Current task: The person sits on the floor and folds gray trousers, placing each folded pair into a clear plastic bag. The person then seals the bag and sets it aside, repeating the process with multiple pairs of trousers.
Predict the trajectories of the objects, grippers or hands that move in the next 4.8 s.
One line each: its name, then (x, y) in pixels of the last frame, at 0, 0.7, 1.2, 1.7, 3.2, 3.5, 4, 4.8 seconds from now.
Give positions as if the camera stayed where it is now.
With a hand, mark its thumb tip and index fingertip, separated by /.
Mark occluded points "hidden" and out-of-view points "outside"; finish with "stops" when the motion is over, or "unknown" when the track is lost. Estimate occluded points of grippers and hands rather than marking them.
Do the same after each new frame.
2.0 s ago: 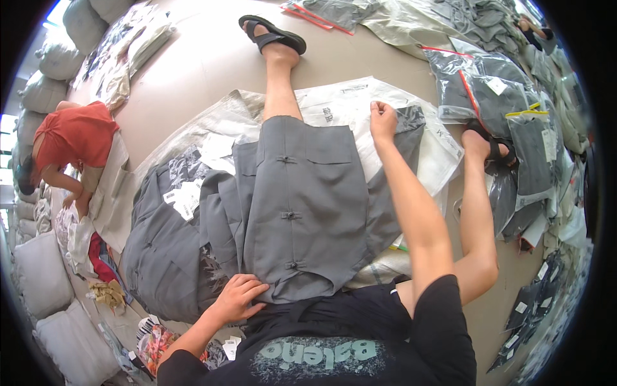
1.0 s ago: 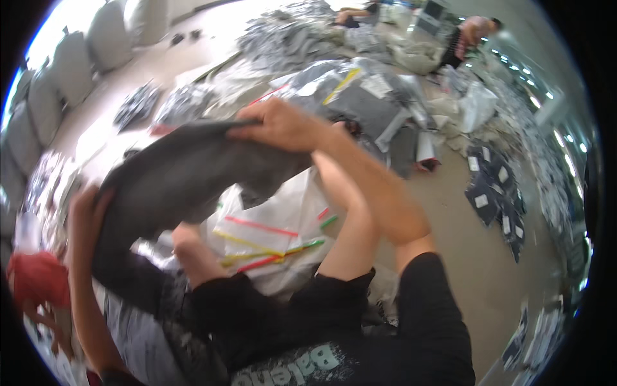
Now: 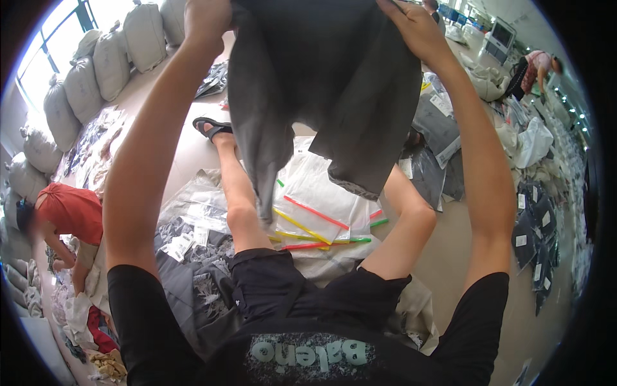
gray garment with knot buttons and patterned cuffs: (323, 72) (322, 120) (341, 158) (314, 193) (311, 195) (310, 221) (316, 215) (313, 200)
left hand: outside (344, 10)/outside (350, 42)/(308, 10) (299, 167)/(288, 162) (317, 202)/(318, 190) (281, 219)/(284, 210) (291, 197)/(282, 204) (289, 196)/(296, 204)
right hand: (382, 2)/(381, 13) outside (388, 144)/(355, 134) (333, 194)/(334, 198) (342, 192)/(338, 187) (344, 218)/(335, 210) (335, 184)/(341, 177) (310, 212)/(311, 200)

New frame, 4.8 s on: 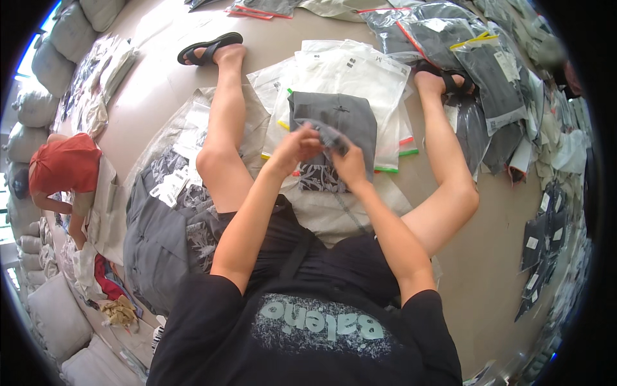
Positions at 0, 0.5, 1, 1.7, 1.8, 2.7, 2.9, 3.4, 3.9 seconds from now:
gray garment with knot buttons and patterned cuffs: (333, 135) (331, 133) (331, 127) (326, 139) (327, 141) (327, 144) (325, 140) (346, 138) (390, 156)
clear plastic bag with red zipper: (347, 79) (347, 79) (347, 79) (347, 79) (347, 79) (347, 79) (347, 79) (347, 79) (349, 104)
left hand: (303, 127)/(311, 137) (310, 149)/(316, 150) (332, 165)/(319, 166) (296, 146)/(284, 139) (298, 148)/(283, 139) (303, 149)/(295, 141) (314, 150)/(301, 138) (326, 155)/(327, 152) (319, 136)/(320, 134)
right hand: (328, 150)/(330, 135) (316, 170)/(318, 138) (340, 139)/(338, 138) (330, 166)/(324, 150) (353, 146)/(360, 129) (340, 146)/(351, 143) (339, 143)/(353, 144) (348, 139)/(358, 139) (394, 156)/(394, 144)

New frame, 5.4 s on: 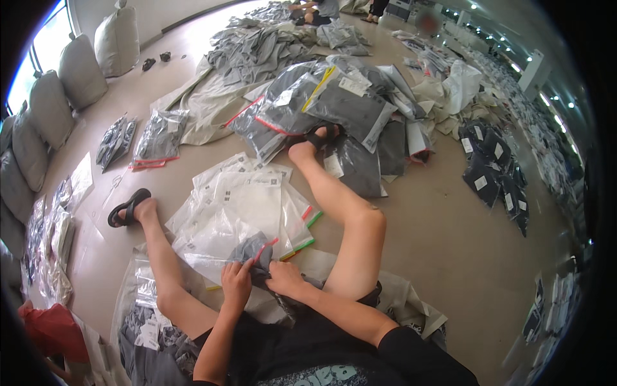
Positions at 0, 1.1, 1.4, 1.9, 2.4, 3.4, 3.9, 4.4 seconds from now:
gray garment with knot buttons and patterned cuffs: (258, 265) (259, 249) (257, 254) (259, 240) (257, 234) (230, 229) (235, 230) (241, 228)
clear plastic bag with red zipper: (224, 241) (240, 226) (246, 225) (255, 234) (255, 234) (228, 232) (235, 232) (241, 230)
left hand: (244, 270)/(250, 259) (251, 285)/(253, 277) (233, 278)/(229, 275) (247, 298)/(244, 297) (263, 297)/(257, 295) (252, 277)/(247, 274) (252, 282)/(249, 278) (260, 271)/(260, 269)
right hand: (270, 277)/(276, 270) (259, 258)/(272, 259) (262, 250)/(261, 247) (259, 244)/(268, 248) (255, 246)/(262, 241) (248, 257)/(237, 238) (261, 252)/(266, 225) (295, 246)/(300, 246)

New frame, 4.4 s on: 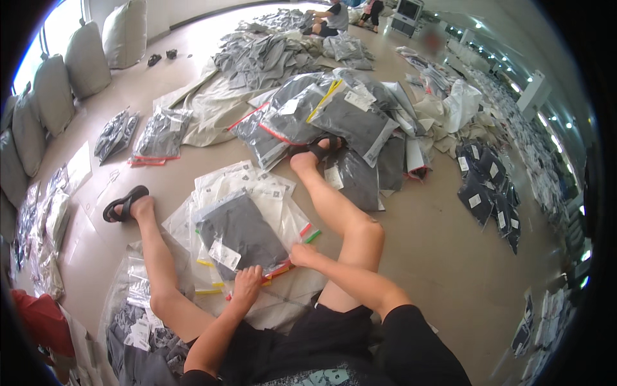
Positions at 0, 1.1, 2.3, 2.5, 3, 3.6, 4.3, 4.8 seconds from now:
gray garment with knot buttons and patterned cuffs: (239, 234) (242, 246) (239, 214) (284, 162) (275, 155) stops
clear plastic bag with red zipper: (239, 236) (242, 246) (236, 209) (282, 161) (275, 155) stops
gray garment with knot buttons and patterned cuffs: (140, 362) (140, 362) (140, 362) (140, 362) (140, 362) outside (194, 336) (199, 333)
left hand: (254, 278)/(255, 276) (254, 288)/(252, 288) (202, 255)/(206, 252) (232, 267)/(232, 265) (181, 376)/(161, 372) (85, 311)/(84, 313) (260, 362)/(247, 353) (246, 374)/(240, 365)
right hand: (290, 255)/(294, 255) (291, 259)/(296, 263) (249, 191)/(257, 192) (300, 136)/(300, 137) (248, 228)/(242, 229) (194, 381)/(172, 364) (268, 279)/(251, 274) (279, 312)/(267, 312)

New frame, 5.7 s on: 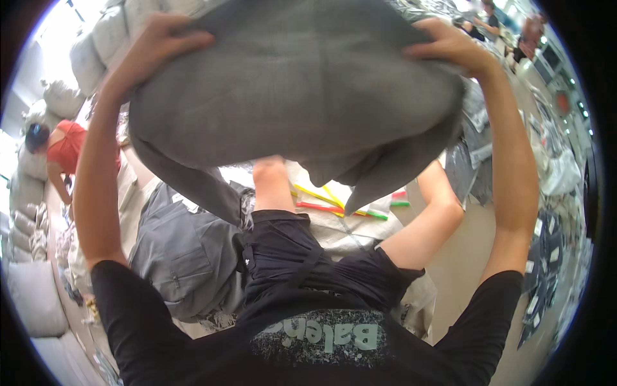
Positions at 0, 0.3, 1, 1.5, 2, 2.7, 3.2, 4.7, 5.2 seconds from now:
gray garment with knot buttons and patterned cuffs: (299, 92) (339, 64) (366, 44) (376, 37) (387, 109) (330, 162) (334, 151) (326, 189) (328, 183)
left hand: (183, 25)/(178, 29) outside outside outside (420, 6)/outside (313, 173)/(304, 163) (334, 163)/(339, 153) (294, 163)/(290, 167) (308, 176)/(305, 185)
right hand: (441, 37)/(421, 26) (447, 22)/(435, 18) outside outside (491, 107)/(472, 62) (342, 181)/(355, 160) (342, 171)/(345, 161) (367, 167)/(377, 162) (304, 197)/(314, 166)

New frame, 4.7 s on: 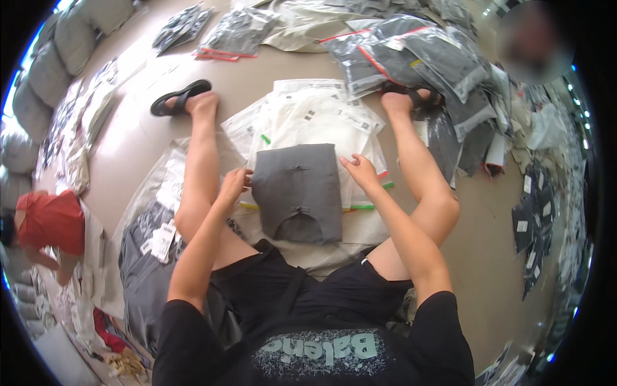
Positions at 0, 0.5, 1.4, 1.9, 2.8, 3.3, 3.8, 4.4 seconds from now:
gray garment with knot buttons and patterned cuffs: (299, 191) (297, 191) (296, 188) (298, 190) (297, 187) (324, 180) (335, 196) (287, 242)
clear plastic bag with yellow zipper: (318, 125) (318, 125) (318, 125) (318, 125) (318, 125) (318, 125) (306, 157) (294, 174)
left hand: (257, 177)/(254, 180) (276, 187)/(276, 196) (253, 204)/(252, 201) (267, 192)/(256, 192) (287, 194)/(279, 188) (298, 193)/(297, 191) (278, 192)/(278, 190) (278, 218)/(280, 216)
right hand: (341, 163)/(351, 153) (276, 219)/(280, 182) (282, 223)/(277, 207) (319, 184)/(334, 165) (305, 189)/(318, 183) (324, 181)/(327, 176) (343, 212)/(342, 190) (308, 246)/(296, 231)

